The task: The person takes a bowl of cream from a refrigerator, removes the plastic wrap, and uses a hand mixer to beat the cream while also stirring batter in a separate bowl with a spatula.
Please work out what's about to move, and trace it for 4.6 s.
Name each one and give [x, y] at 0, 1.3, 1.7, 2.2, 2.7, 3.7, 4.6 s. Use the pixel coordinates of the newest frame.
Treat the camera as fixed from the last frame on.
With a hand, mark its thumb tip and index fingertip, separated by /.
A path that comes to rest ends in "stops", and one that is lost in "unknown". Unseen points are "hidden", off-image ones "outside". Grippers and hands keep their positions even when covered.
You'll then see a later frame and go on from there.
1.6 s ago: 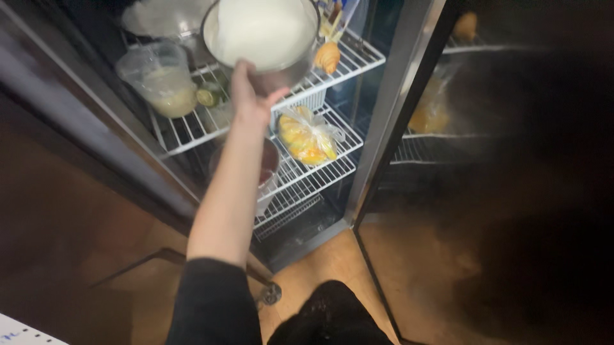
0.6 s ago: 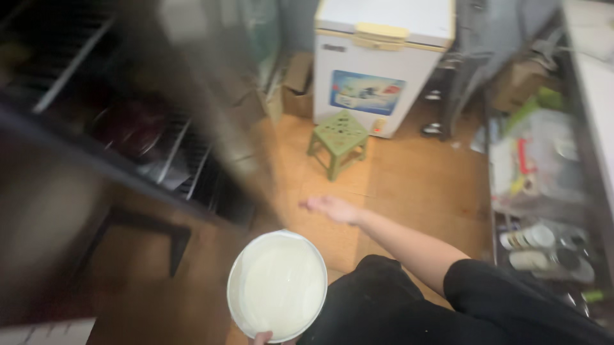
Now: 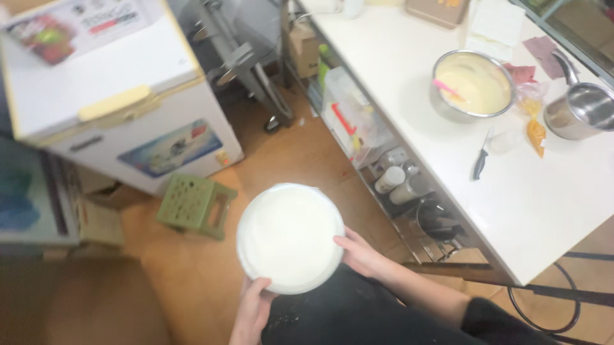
metal bowl of white cream: [291, 239] [393, 48] [402, 43] [422, 38] stops
clear plastic wrap: [291, 233] [393, 71] [402, 71] [416, 69] [422, 71] [453, 31] [434, 48]
left hand: [267, 280]/[260, 257] [352, 62]/[356, 75] [365, 61]/[366, 71] [378, 66]/[380, 77] [387, 62]/[389, 67] outside [446, 13]/[444, 19]
right hand: [335, 236]/[324, 223] [397, 89]/[388, 92] [389, 91]/[389, 94] [405, 96]/[402, 96] [406, 102]/[400, 100] [498, 25]/[494, 30] [455, 50]/[451, 64]

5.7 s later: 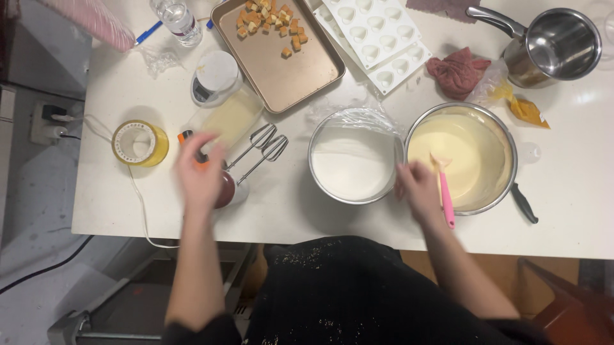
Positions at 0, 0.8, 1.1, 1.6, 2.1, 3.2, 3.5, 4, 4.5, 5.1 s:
metal bowl of white cream: [355, 157] [353, 150] [336, 162] [323, 171] [318, 175] stops
white and maroon hand mixer: [226, 191] [202, 202] [239, 214] [301, 196] [298, 190] [302, 188] [301, 192] [304, 191] [318, 177] [317, 179]
left hand: [220, 147]/[215, 138] [138, 215]/[186, 215] [185, 218]/[213, 234] [288, 184]/[293, 195] [303, 198]/[288, 197] [309, 183]/[296, 189] [311, 190]/[297, 199] [311, 198]/[290, 179] [331, 181]/[313, 161] [326, 188]/[305, 162]
right hand: [400, 164]/[400, 171] [383, 180]/[379, 184] [366, 191]/[362, 192] [357, 194]/[357, 199] [357, 189]/[357, 193] [361, 171]/[363, 179] [376, 175]/[372, 186] [371, 180]/[371, 189] [373, 181]/[373, 191] [378, 181]/[378, 192]

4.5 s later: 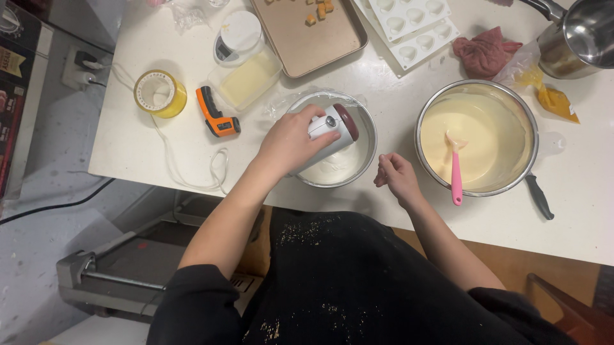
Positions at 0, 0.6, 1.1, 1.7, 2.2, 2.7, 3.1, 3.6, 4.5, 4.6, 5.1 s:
white and maroon hand mixer: [325, 132] [324, 133] [306, 139] stops
right hand: [382, 156]/[381, 167] [388, 157]/[386, 169] [387, 162]/[384, 172] [374, 192]/[372, 201] [359, 250]/[360, 257] [387, 330]/[387, 340] [416, 343]/outside outside outside stops

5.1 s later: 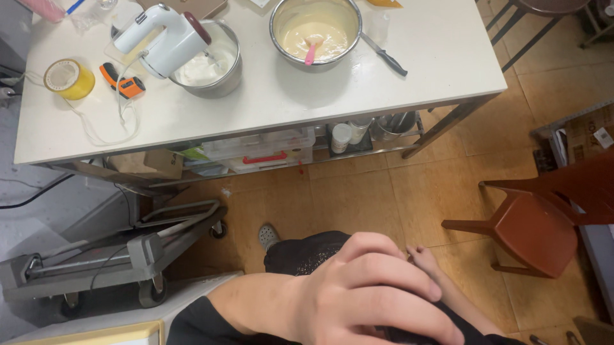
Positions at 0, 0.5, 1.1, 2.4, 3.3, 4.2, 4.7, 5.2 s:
pink spatula: [312, 52] [312, 52] [312, 52] [330, 52] [334, 51] [342, 41] [345, 50] [354, 72]
left hand: [418, 339]/[417, 342] [342, 284]/[348, 286] [125, 183]/[144, 179] [266, 196]/[271, 183] [260, 167]/[261, 168] [269, 147]/[274, 152] [279, 58]/[287, 58] [290, 64]/[295, 67]
right hand: [400, 238]/[402, 247] [382, 212]/[383, 222] [324, 128]/[326, 133] [345, 65]/[349, 64] [349, 59]/[350, 61] [366, 47]/[366, 57] [369, 57]/[365, 66] [371, 83]/[367, 79]

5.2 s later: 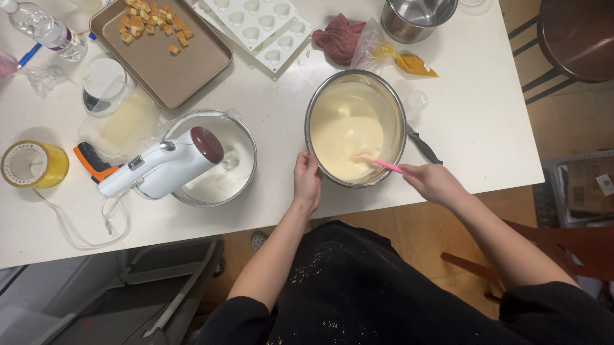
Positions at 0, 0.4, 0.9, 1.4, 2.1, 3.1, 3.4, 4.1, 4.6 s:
white and maroon hand mixer: [171, 164] [171, 164] [171, 164] [171, 164] [171, 164] [171, 164] [171, 164] [160, 183] [155, 179]
pink spatula: [384, 164] [382, 154] [378, 144] [365, 157] [356, 158] [361, 148] [366, 145] [343, 158] [343, 158]
steel bowl of yellow batter: [356, 128] [351, 127] [348, 127] [346, 126] stops
left hand: [311, 153]/[316, 156] [305, 150]/[310, 153] [302, 150]/[307, 152] [299, 150]/[304, 153] [295, 151]/[302, 154] [304, 179]/[302, 176] [188, 199]/[168, 182] [148, 198]/[150, 180] [142, 182]/[152, 190]
right hand: [404, 179]/[397, 169] [403, 168]/[398, 158] [399, 163]/[395, 156] [394, 161]/[393, 168] [384, 160]/[381, 155] [377, 147]/[384, 148] [385, 165]/[385, 154] [285, 198]/[287, 188] [287, 169]/[270, 173]

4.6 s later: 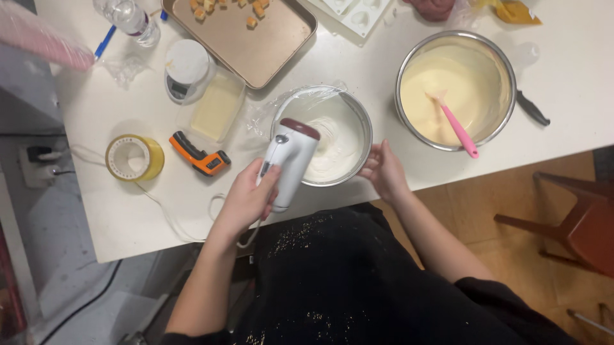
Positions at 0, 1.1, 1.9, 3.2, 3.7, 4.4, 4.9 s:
white and maroon hand mixer: [289, 163] [273, 169] [282, 156] [296, 145] [302, 138] [295, 150] [297, 148]
pink spatula: [455, 126] [455, 126] [455, 126] [455, 126] [455, 126] [455, 126] [487, 112]
left hand: [279, 167]/[282, 174] [269, 170]/[274, 174] [279, 165]/[283, 161] [287, 145]/[278, 138] [293, 140]/[282, 134] [284, 152]/[273, 149] [288, 149]/[277, 146]
right hand: [386, 142]/[363, 148] [375, 153]/[367, 164] [364, 165]/[351, 172] [376, 163]/[372, 168] [372, 165]/[369, 170] [456, 127]/[464, 123] [497, 131]/[505, 127]

